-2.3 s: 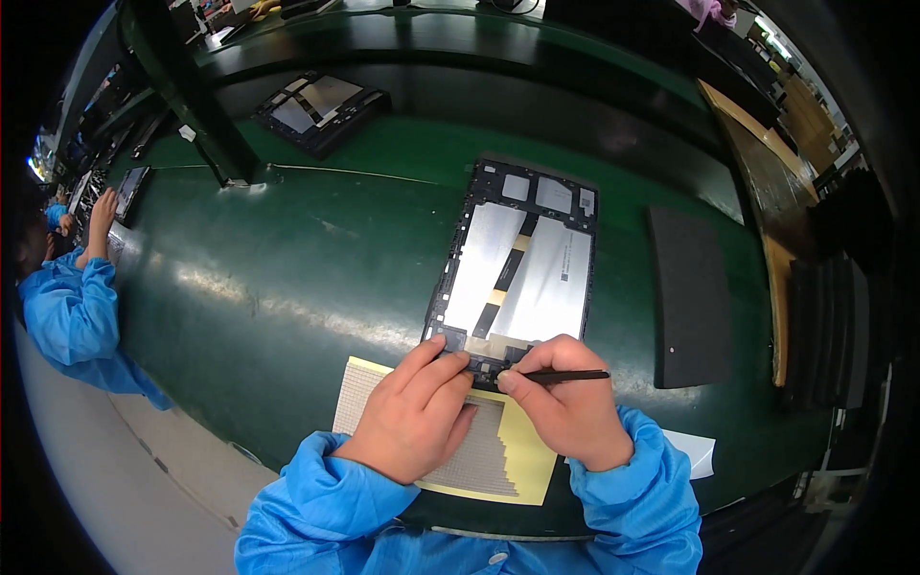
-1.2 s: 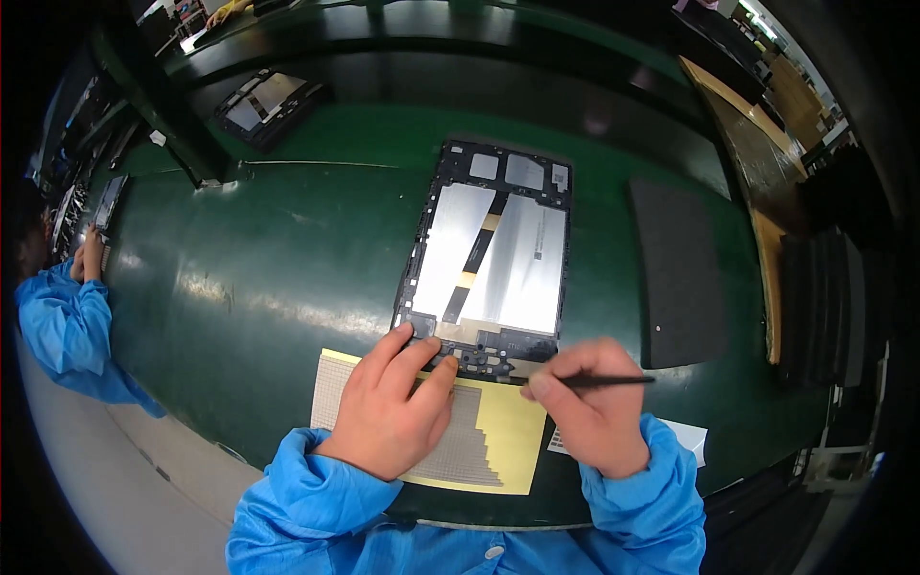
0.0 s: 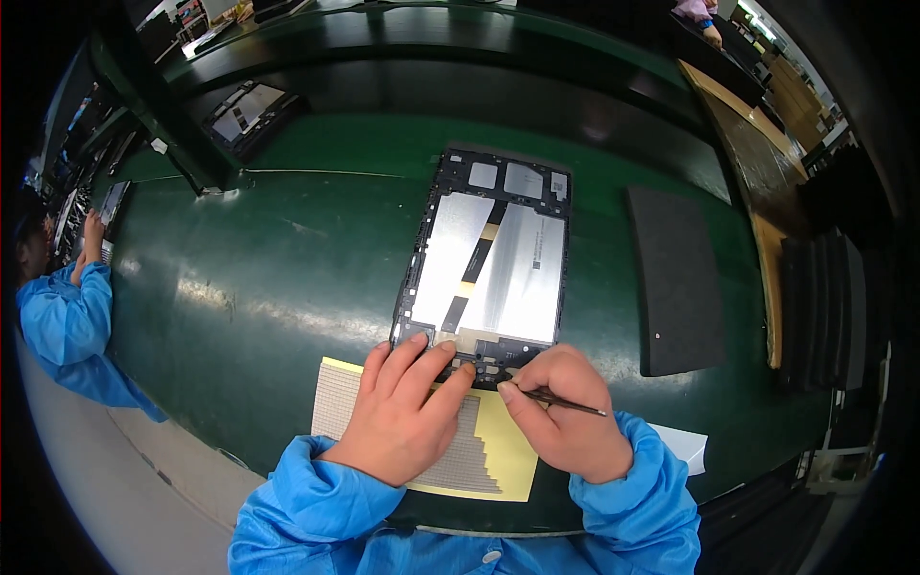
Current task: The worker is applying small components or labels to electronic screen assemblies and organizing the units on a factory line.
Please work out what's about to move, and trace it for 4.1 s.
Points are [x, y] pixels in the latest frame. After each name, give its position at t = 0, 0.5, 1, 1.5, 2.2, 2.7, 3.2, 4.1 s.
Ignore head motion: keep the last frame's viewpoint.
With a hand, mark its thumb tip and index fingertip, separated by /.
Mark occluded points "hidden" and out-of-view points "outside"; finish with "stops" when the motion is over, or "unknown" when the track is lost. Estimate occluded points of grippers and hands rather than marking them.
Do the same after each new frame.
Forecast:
black tweezers: [555, 400] [568, 383] [609, 327] [674, 431] [848, 375] [672, 441] [797, 539] hidden
tablet screen assembly: [486, 262] [484, 264] [478, 281] [410, 119] [382, 105] stops
black foam pad: hidden hidden [841, 304] [841, 304] [844, 304] [670, 251] [526, 243] [502, 243]
left hand: [446, 401]/[466, 369] [444, 406]/[451, 351] [446, 305]/[433, 303] [457, 136]/[462, 150] [544, 376]/[555, 344] [649, 304]/[647, 283] [555, 338]/[574, 278] [599, 506]/[634, 496]
right hand: [508, 393]/[523, 390] [511, 389]/[525, 384] [600, 314]/[609, 311] [651, 428]/[659, 416] [831, 389]/[840, 375] [668, 452]/[688, 443] [779, 532]/[790, 547] outside

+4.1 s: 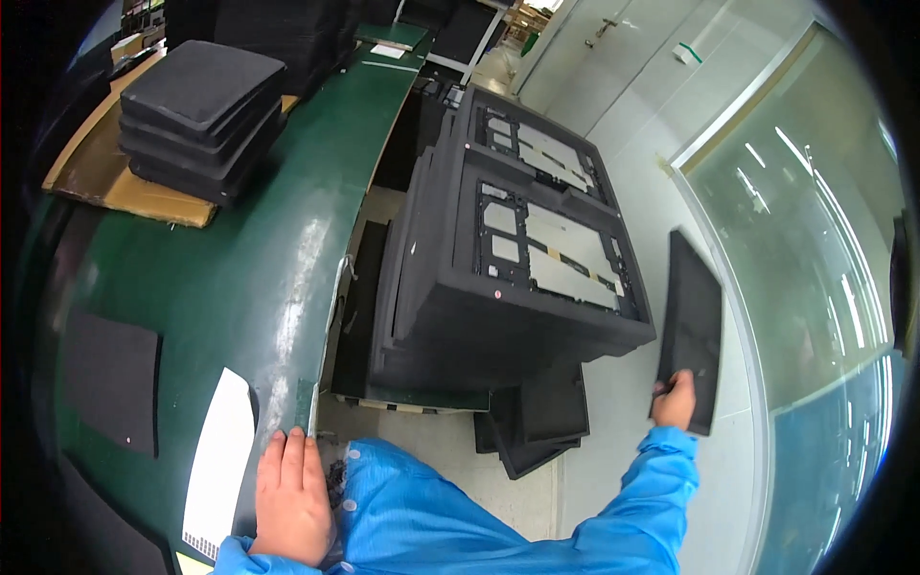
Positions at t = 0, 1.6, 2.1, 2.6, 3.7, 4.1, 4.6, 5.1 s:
black tweezers: hidden hidden hidden hidden [76, 385] [130, 364] [146, 351] [147, 347]
tablet screen assembly: [553, 252] hidden hidden [149, 278] hidden [123, 538] [118, 524] hidden
tablet screen assembly: [540, 152] hidden hidden hidden [53, 390] [90, 420] [104, 437] [103, 455]
left hand: [311, 487]/[306, 443] [342, 440]/[332, 417] [341, 444]/[334, 433] [186, 524]/[137, 483] unknown

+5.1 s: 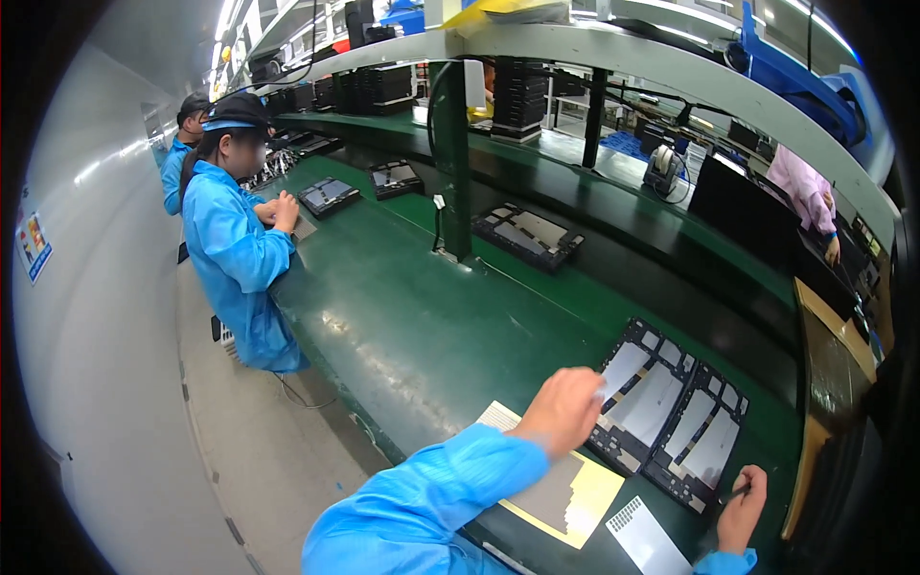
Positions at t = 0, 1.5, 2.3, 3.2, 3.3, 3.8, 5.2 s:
black tweezers: [735, 493] [662, 522] [654, 528] [701, 505] [701, 505] [714, 498] [709, 500]
left hand: [597, 411]/[603, 393] [581, 551]/[604, 536] [580, 553]/[604, 537] [634, 519]/[652, 498] [635, 520]/[653, 498] [638, 520]/[661, 495] [544, 506]/[561, 477]
right hand: [744, 481]/[744, 474] [642, 516]/[652, 514] [630, 522]/[640, 520] [675, 501]/[685, 497] [675, 502]/[684, 498] [691, 492]/[702, 487] [679, 494]/[690, 492]

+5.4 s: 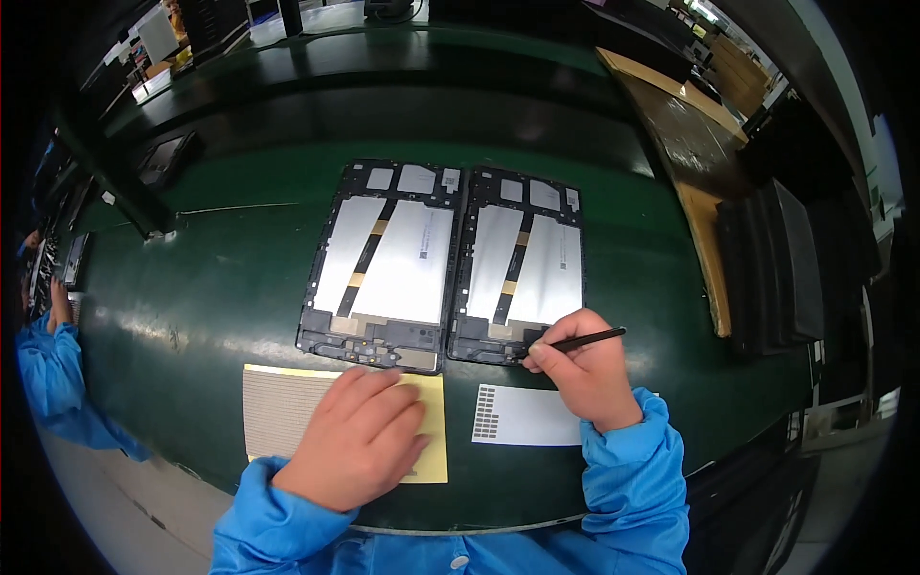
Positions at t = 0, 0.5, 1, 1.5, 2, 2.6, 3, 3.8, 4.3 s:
black tweezers: [571, 344] [566, 349] [566, 360] [481, 423] [446, 406] [592, 366] [593, 348] [598, 362] [592, 277]
tablet screen assembly: [519, 264] [521, 266] [522, 267] [516, 267] [516, 267] [516, 267] [516, 267] [516, 267] [541, 215]
left hand: [415, 438]/[417, 402] [478, 403]/[486, 365] [489, 404]/[500, 361] [357, 432]/[366, 401] unknown
right hand: [536, 350]/[548, 344] [530, 361]/[540, 351] [528, 365]/[540, 353] [447, 437]/[457, 420] [409, 421]/[421, 411] [544, 371]/[558, 361] [560, 353]/[571, 347] [573, 371]/[577, 356] [574, 323]/[570, 305]

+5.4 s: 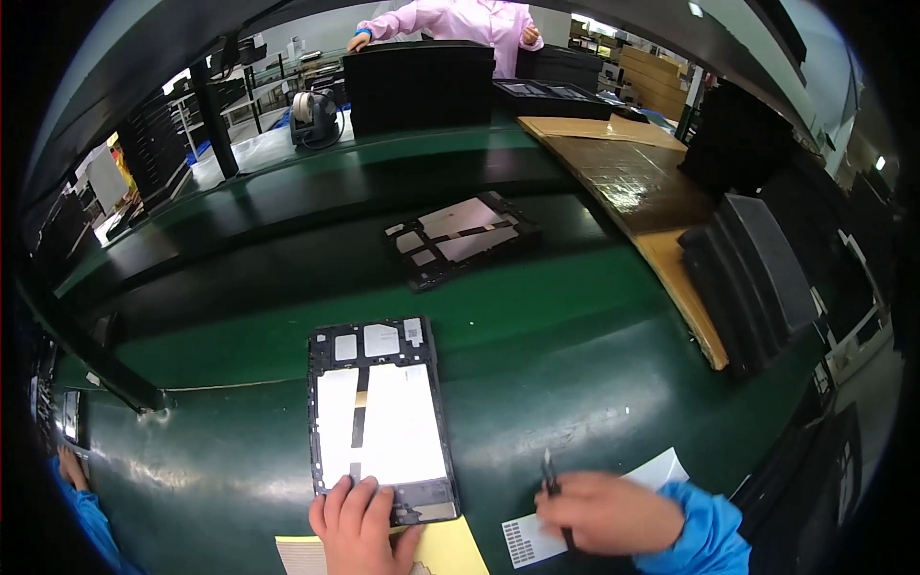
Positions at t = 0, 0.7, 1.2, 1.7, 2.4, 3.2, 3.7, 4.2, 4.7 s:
black tweezers: [556, 499] [585, 485] [566, 504] [565, 498] [602, 503] [460, 483] [483, 535] [470, 531] [460, 472]
left hand: [412, 529]/[386, 492] [503, 571]/[504, 537] [506, 572]/[507, 537] [507, 572]/[507, 537] [484, 572]/[482, 546] [405, 532]/[397, 515] [405, 528]/[401, 500] [401, 530]/[400, 499] [396, 529]/[388, 506]
right hand: [550, 517]/[541, 511] [561, 492]/[555, 487] [529, 521]/[540, 506] [537, 513]/[546, 502] [563, 513]/[575, 501] [424, 499]/[430, 491] [455, 549]/[460, 535] [441, 551]/[451, 541] [424, 495]/[434, 481]

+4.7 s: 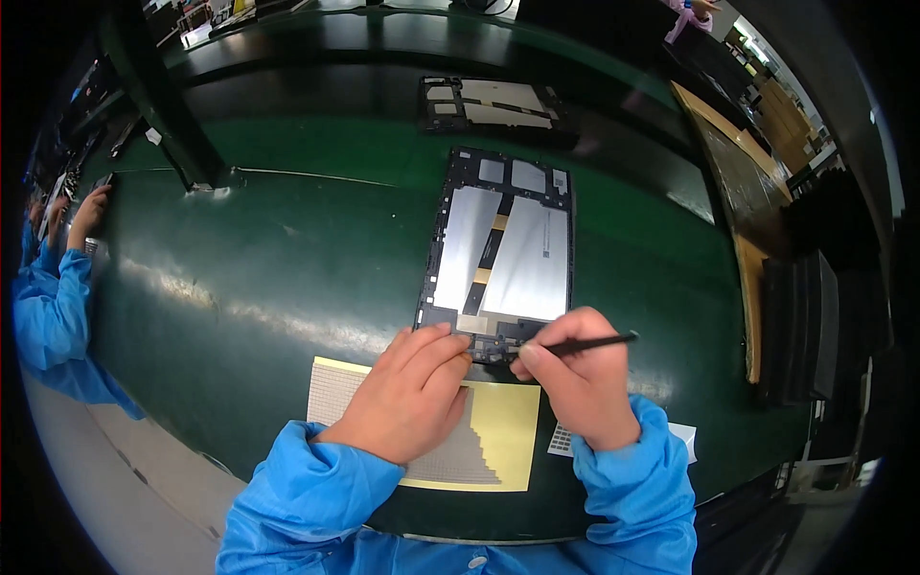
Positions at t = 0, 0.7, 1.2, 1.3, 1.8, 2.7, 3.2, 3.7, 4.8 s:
black tweezers: [572, 346] [546, 353] [532, 415] [531, 416] [582, 344] [531, 390] [552, 316] [665, 237] hidden
tablet screen assembly: [500, 254] [499, 256] [499, 261] [499, 261] [503, 256] [514, 256] [570, 220] [629, 170] [638, 173]
left hand: [456, 391]/[466, 362] [457, 388]/[475, 355] [455, 389]/[474, 351] [455, 389]/[474, 353] [450, 391]/[469, 356] [444, 384]/[435, 319] [438, 390]/[445, 345] [449, 398]/[454, 360] [451, 434]/[483, 411]
right hand: [523, 359]/[538, 348] [501, 360]/[517, 351] [497, 430]/[511, 418] [494, 430]/[508, 418] [540, 349]/[552, 344] [519, 384]/[521, 366] [539, 336]/[550, 321] [657, 250]/[656, 244] [788, 402]/[770, 406]

